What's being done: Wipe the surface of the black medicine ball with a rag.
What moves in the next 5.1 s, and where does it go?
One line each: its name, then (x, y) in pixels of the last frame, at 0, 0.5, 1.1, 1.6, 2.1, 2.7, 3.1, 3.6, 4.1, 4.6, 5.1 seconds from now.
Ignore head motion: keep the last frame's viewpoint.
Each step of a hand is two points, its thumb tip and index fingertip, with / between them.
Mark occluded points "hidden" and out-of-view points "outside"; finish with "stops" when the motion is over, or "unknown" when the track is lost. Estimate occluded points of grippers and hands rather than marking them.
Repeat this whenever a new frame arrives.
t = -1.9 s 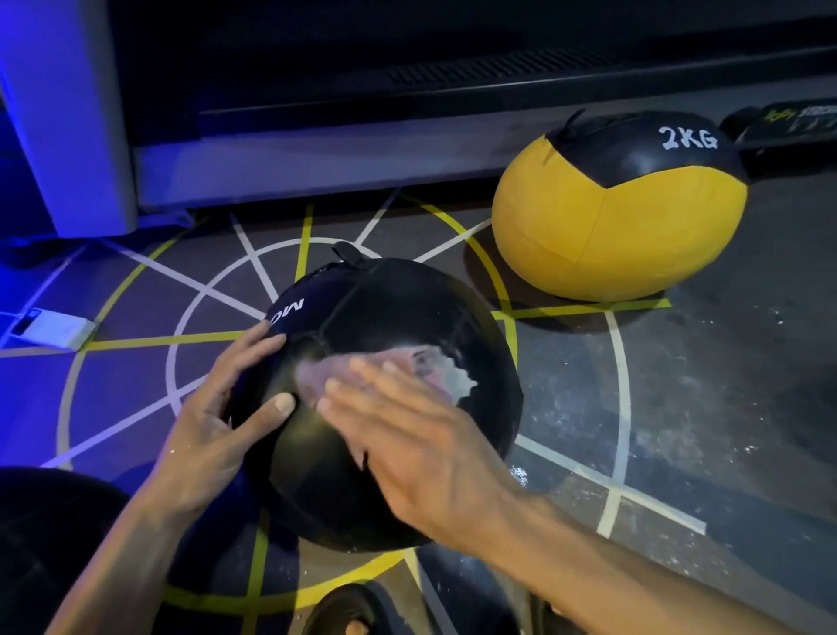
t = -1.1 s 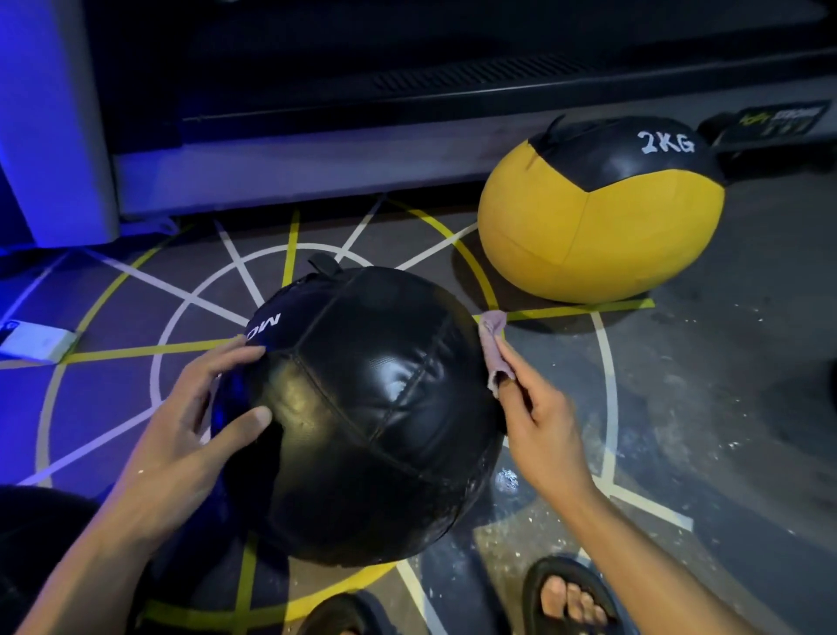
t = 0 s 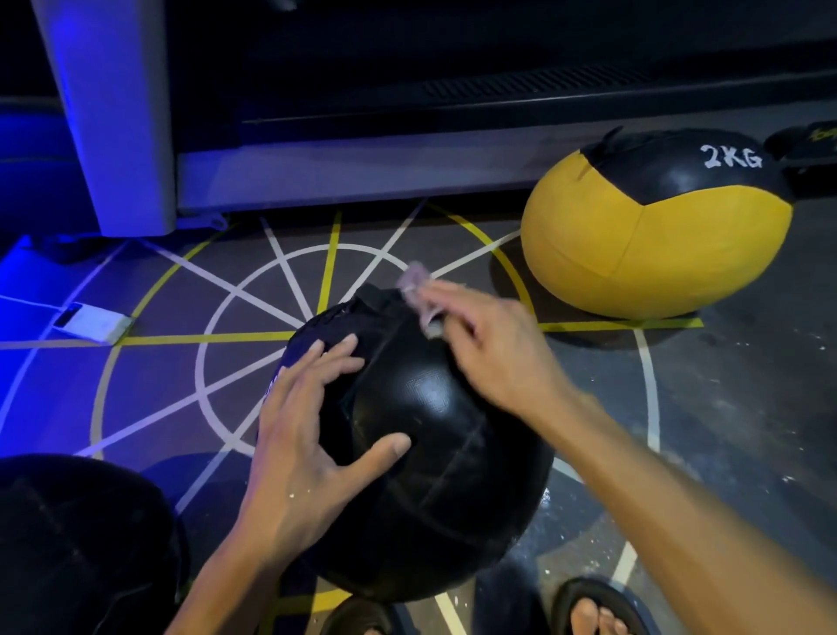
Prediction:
black 3KG medicine ball: (408, 443) (398, 401) (389, 376) (396, 360) (407, 344) (407, 327) (410, 333) (403, 338) (397, 360) (408, 352) (428, 377)
pink rag: (422, 299) (517, 324) (516, 315) (452, 329) (465, 369) (433, 356) (386, 377) (392, 417) (462, 366) (409, 297) (467, 419)
left hand: (406, 442)/(367, 360) (361, 357)/(357, 294) (375, 289)/(370, 252) (396, 259)/(386, 234) (377, 236)/(369, 208) (367, 267)/(359, 233) (363, 277)/(355, 241) (360, 291)/(351, 253) (339, 336)/(332, 286) (390, 284)/(374, 244) (275, 327)/(276, 308)
right hand: (454, 320)/(416, 288) (523, 344)/(512, 317) (519, 340)/(520, 304) (461, 378)/(461, 320) (475, 424)/(464, 364) (416, 435)/(406, 368) (414, 425)/(380, 372) (436, 445)/(382, 421) (506, 315)/(463, 304) (428, 324)/(385, 297) (446, 446)/(453, 354)

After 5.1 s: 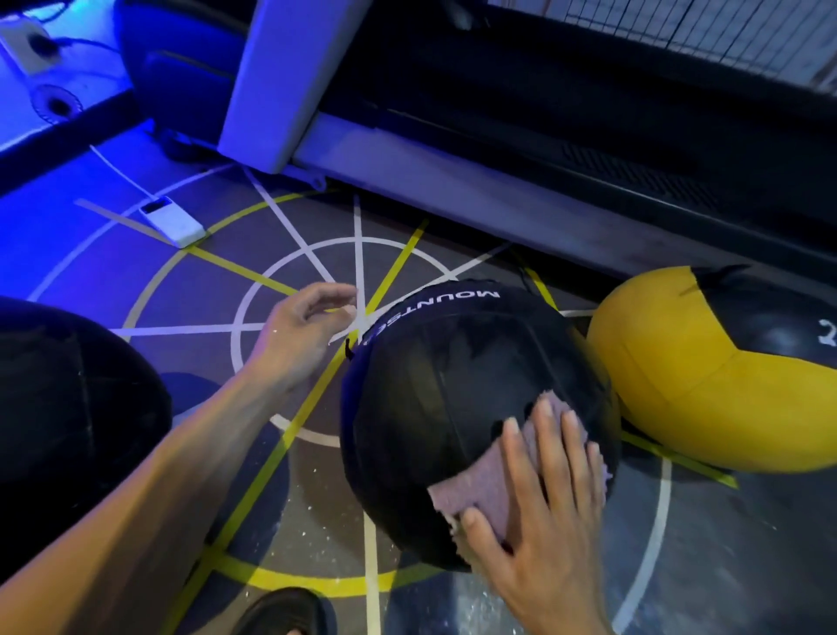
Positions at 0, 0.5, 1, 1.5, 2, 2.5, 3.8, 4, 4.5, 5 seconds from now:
black 3KG medicine ball: (477, 422) (506, 422) (508, 397) (479, 366) (477, 351) (479, 350) (485, 346) (486, 347) (485, 348) (475, 346)
pink rag: (504, 482) (575, 486) (634, 423) (607, 369) (589, 372) (515, 312) (423, 398) (433, 362) (393, 350) (497, 373)
left hand: (352, 307)/(360, 290) (376, 368)/(386, 337) (390, 314)/(406, 310) (427, 270)/(438, 254) (426, 247)/(437, 237) (449, 243)/(458, 237) (455, 246)/(459, 259) (451, 239)/(453, 257) (445, 244)/(457, 252) (428, 241)/(446, 239)
right hand: (471, 498)/(515, 413) (576, 479)/(608, 407) (644, 391)/(640, 353) (616, 354)/(588, 347) (614, 355)/(606, 329) (504, 300)/(523, 255) (412, 441)/(380, 392) (394, 388)/(386, 329) (378, 337)/(373, 288) (524, 384)/(489, 318)

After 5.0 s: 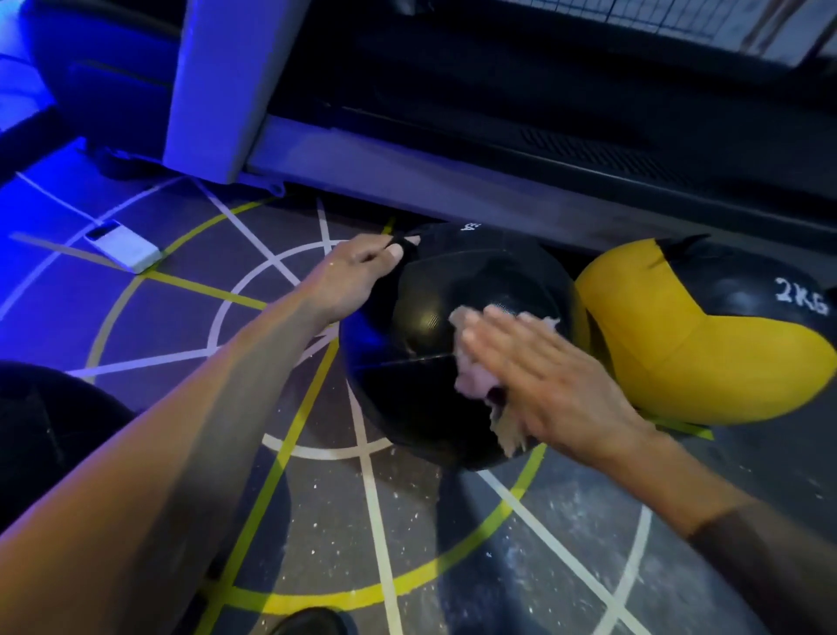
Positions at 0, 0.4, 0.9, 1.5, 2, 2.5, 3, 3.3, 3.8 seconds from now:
black 3KG medicine ball: (464, 346) (438, 342) (427, 338) (413, 322) (397, 328) (400, 329) (399, 327) (385, 327) (379, 326)
pink rag: (490, 371) (485, 433) (574, 426) (481, 344) (510, 348) (459, 364) (460, 357) (490, 335) (493, 325)
left hand: (405, 245)/(423, 241) (335, 267)/(351, 251) (414, 268)/(423, 236) (370, 246)/(383, 218) (352, 259)/(363, 229) (448, 291)/(451, 246) (434, 281)/(437, 238) (432, 275)/(434, 233) (394, 269)/(401, 229)
right hand: (517, 377)/(476, 318) (501, 467)/(478, 411) (612, 415)/(581, 402) (474, 354)/(475, 308) (513, 346)/(510, 315) (445, 390)/(468, 338) (451, 367)/(468, 323) (503, 326)/(477, 324) (489, 336)/(479, 313)

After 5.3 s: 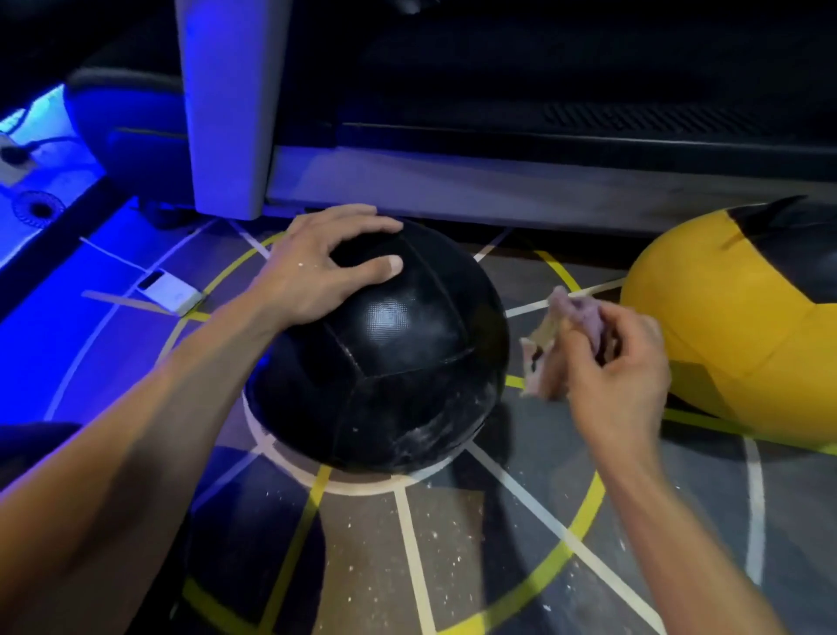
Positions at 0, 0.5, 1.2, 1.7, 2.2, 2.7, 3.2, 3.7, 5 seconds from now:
black 3KG medicine ball: (379, 346) (378, 347) (380, 347) (380, 348) (394, 329) (406, 317) (403, 315) (403, 313) (359, 318)
pink rag: (560, 340) (488, 354) (481, 374) (479, 308) (510, 284) (437, 305) (519, 319) (501, 331) (446, 329)
left hand: (399, 256)/(400, 219) (405, 261)/(409, 224) (407, 264)/(410, 225) (419, 263)/(421, 224) (382, 291)/(377, 229) (411, 248)/(405, 199) (394, 249)/(388, 203) (389, 248)/(385, 202) (346, 292)/(341, 229)
right hand: (568, 307)/(571, 307) (481, 357)/(475, 354) (482, 344)/(479, 342) (476, 311)/(470, 299) (504, 276)/(503, 268) (445, 311)/(434, 294) (520, 302)/(516, 295) (501, 320)/(500, 318) (447, 332)/(448, 334)

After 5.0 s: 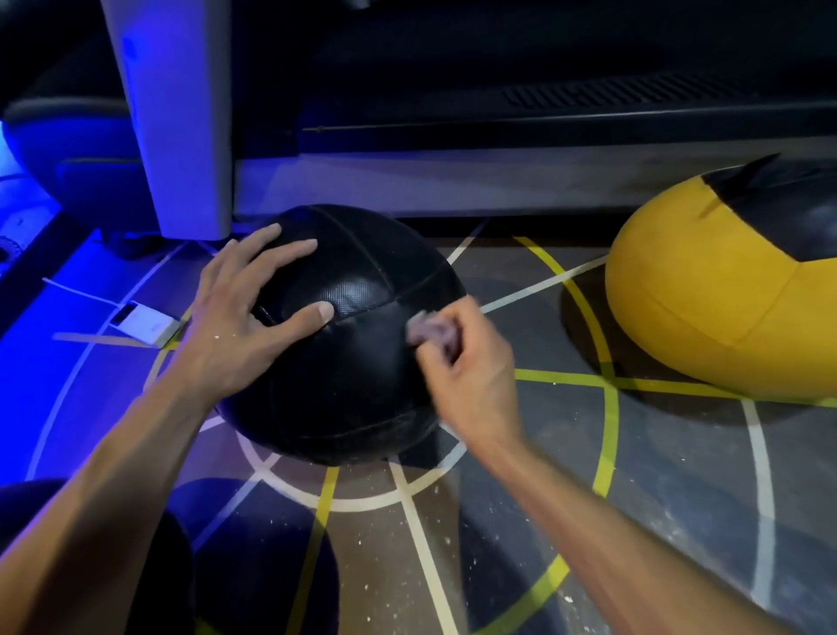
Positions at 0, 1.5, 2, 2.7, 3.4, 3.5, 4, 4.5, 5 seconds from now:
black 3KG medicine ball: (340, 334) (353, 324) (382, 312) (470, 271) (488, 253) (486, 253) (471, 257) (465, 261) (473, 277)
pink rag: (433, 334) (484, 334) (470, 323) (568, 292) (514, 285) (502, 260) (449, 242) (427, 252) (461, 251)
left hand: (323, 309)/(310, 243) (360, 277)/(343, 219) (317, 274)/(296, 223) (418, 252)/(397, 201) (461, 199)/(445, 157) (457, 190)/(446, 156) (376, 141)/(434, 168) (358, 134)/(432, 177) (311, 167)/(406, 195)
right hand: (434, 336)/(435, 338) (478, 322)/(487, 322) (453, 329)/(467, 330) (562, 286)/(569, 281) (509, 316)/(502, 296) (514, 250)/(510, 236) (450, 232)/(439, 215) (416, 259)/(422, 231) (474, 236)/(445, 234)

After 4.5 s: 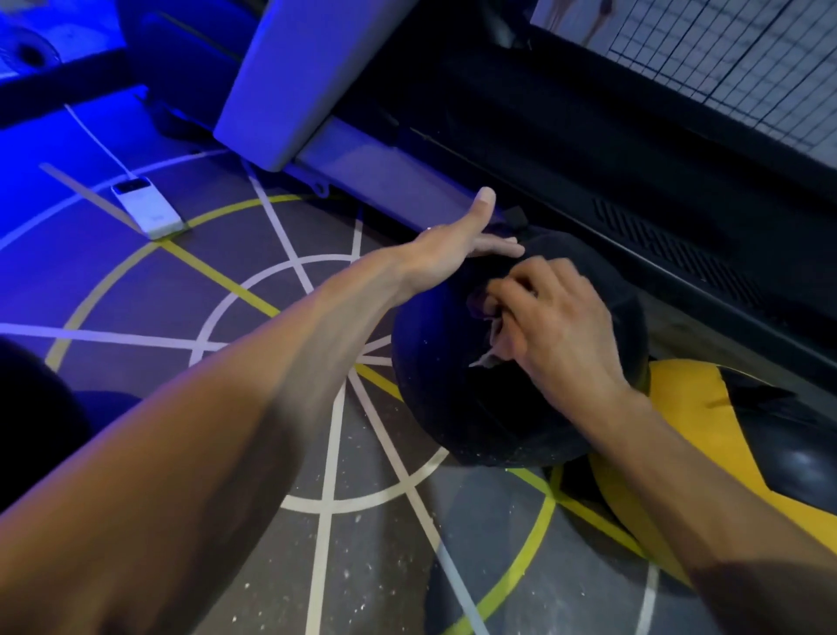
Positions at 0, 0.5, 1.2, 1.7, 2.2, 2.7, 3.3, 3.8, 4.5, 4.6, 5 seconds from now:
black 3KG medicine ball: (518, 348) (519, 367) (526, 400) (405, 342) (393, 317) (400, 315) (402, 338) (420, 387) (457, 482) (461, 503) (456, 491)
pink rag: (489, 321) (519, 337) (533, 427) (498, 352) (509, 303) (403, 364) (446, 350) (524, 400) (548, 578) (582, 602) (458, 438)
left hand: (490, 190)/(523, 256) (434, 194)/(496, 260) (540, 327)/(485, 333) (500, 239)/(441, 266) (404, 183)/(404, 174) (390, 241)/(393, 205) (391, 281)/(398, 241) (402, 377)/(425, 333) (418, 492)/(497, 475) (416, 521)/(496, 499) (423, 559)/(491, 520)
right hand: (480, 325)/(491, 298) (537, 331)/(513, 315) (535, 465)/(508, 417) (517, 370)/(499, 330) (513, 318)/(518, 282) (397, 392)/(383, 365) (455, 356)/(455, 330) (544, 375)/(544, 369) (556, 539)/(568, 552) (602, 552)/(605, 563) (457, 423)/(439, 420)

